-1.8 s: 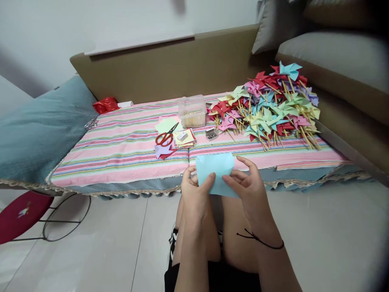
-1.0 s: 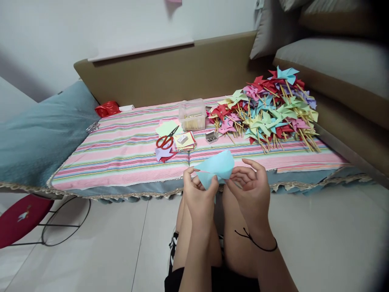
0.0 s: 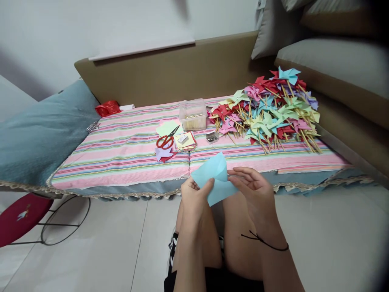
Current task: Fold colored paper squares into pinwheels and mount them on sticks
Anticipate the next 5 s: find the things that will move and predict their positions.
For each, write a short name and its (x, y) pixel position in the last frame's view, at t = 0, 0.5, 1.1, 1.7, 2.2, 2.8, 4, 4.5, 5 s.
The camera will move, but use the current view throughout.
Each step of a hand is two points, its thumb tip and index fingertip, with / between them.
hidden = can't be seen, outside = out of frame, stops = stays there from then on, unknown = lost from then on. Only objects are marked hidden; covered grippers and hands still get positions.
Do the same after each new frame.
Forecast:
light blue pinwheel paper: (215, 178) (218, 182) (221, 185) (219, 183) (219, 183) (217, 183) (219, 200) stops
left hand: (216, 178)/(210, 173) (220, 183)/(217, 177) (222, 186)/(219, 180) (220, 184)/(215, 180) (215, 177)/(211, 174) (218, 183)/(200, 171) (214, 189)/(213, 189) (217, 194)/(211, 185) (215, 192)/(208, 184)
right hand: (230, 176)/(236, 170) (227, 182)/(229, 174) (233, 179)/(232, 174) (224, 182)/(232, 166) stops

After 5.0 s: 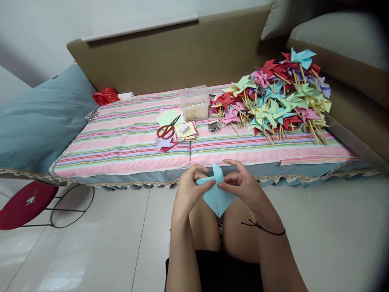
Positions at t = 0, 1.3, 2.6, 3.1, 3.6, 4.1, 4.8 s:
light blue pinwheel paper: (218, 188) (217, 178) (218, 179) (219, 177) (221, 176) stops
left hand: (216, 181)/(209, 173) (218, 169)/(200, 158) (219, 172)/(202, 159) (221, 173)/(201, 160) (208, 167)/(195, 159) (219, 171)/(205, 161) (222, 172)/(203, 162)
right hand: (219, 183)/(224, 162) (222, 171)/(235, 153) (222, 174)/(233, 155) (223, 174)/(235, 156) (225, 170)/(238, 156) (226, 169)/(240, 155) (225, 172)/(236, 155)

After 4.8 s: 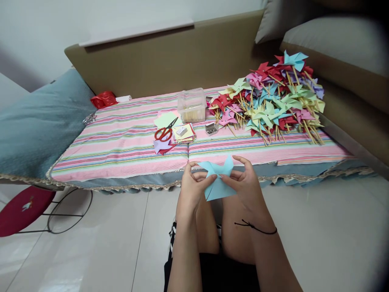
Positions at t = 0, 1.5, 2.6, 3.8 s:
light blue pinwheel paper: (218, 178) (217, 178) (204, 165) (217, 163)
left hand: (218, 174)/(200, 165) (215, 176)/(199, 164) (202, 165)/(184, 166) (216, 167)/(194, 167)
right hand: (221, 174)/(232, 157) (218, 175)/(230, 158) (212, 176)/(212, 176) (221, 168)/(222, 170)

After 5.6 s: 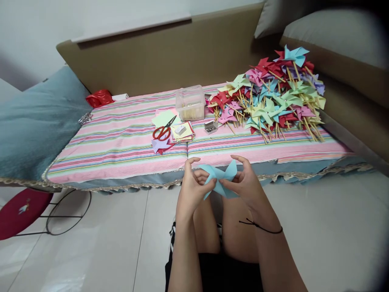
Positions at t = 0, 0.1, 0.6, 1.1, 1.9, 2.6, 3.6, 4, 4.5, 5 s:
light blue pinwheel paper: (219, 178) (218, 176) (211, 171) (191, 163) (190, 157) (199, 159) (207, 164) (207, 164) (208, 165) (212, 166)
small metal thumbtack: hidden hidden hidden hidden hidden (202, 165) (209, 173) (209, 172) (209, 171) hidden
left hand: (218, 179)/(201, 161) (216, 178)/(199, 162) (209, 174)/(193, 162) (188, 162)/(176, 162) (187, 157)/(174, 159) (199, 165)/(179, 160) (207, 171)/(183, 163) stops
right hand: (219, 179)/(230, 157) (219, 178)/(230, 157) (215, 171)/(224, 155) (210, 150)/(210, 142) (214, 143)/(216, 142) (206, 165)/(204, 168) (214, 172)/(212, 176) (213, 172)/(212, 175) (213, 170)/(213, 171) (211, 173)/(228, 145)

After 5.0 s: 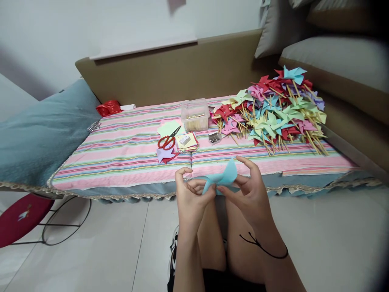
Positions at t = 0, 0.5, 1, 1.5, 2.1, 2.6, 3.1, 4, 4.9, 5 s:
light blue pinwheel paper: (219, 178) (221, 183) (220, 187) (219, 188) (221, 188) (223, 183) (220, 179) (179, 173) (171, 164) (171, 163)
wooden stick: hidden hidden hidden hidden hidden hidden hidden hidden (193, 115) (191, 101)
left hand: (215, 184)/(192, 174) (217, 186)/(191, 164) (218, 189)/(193, 166) (218, 189)/(193, 167) (222, 189)/(195, 167) (222, 186)/(200, 166) (217, 181)/(196, 167) (172, 168)/(162, 170) unknown
right hand: (219, 186)/(235, 158) (223, 185)/(237, 158) (224, 185)/(237, 161) (223, 185)/(237, 161) (223, 186)/(239, 158) (227, 183)/(239, 158) (227, 180)/(233, 158) (189, 112)/(191, 113) (189, 110)/(191, 112) (188, 98)/(189, 101)

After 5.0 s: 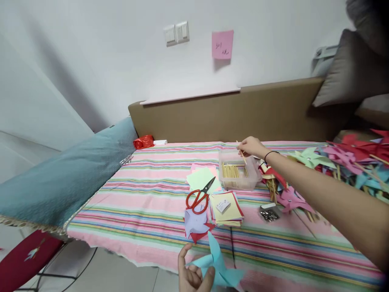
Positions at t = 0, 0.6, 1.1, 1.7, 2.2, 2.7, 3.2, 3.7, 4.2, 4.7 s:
light blue pinwheel paper: (218, 266) outside hidden hidden hidden hidden hidden hidden hidden hidden
wooden stick: (242, 153) outside hidden hidden hidden hidden hidden hidden hidden hidden
right hand: (237, 149)/(238, 152) outside unknown

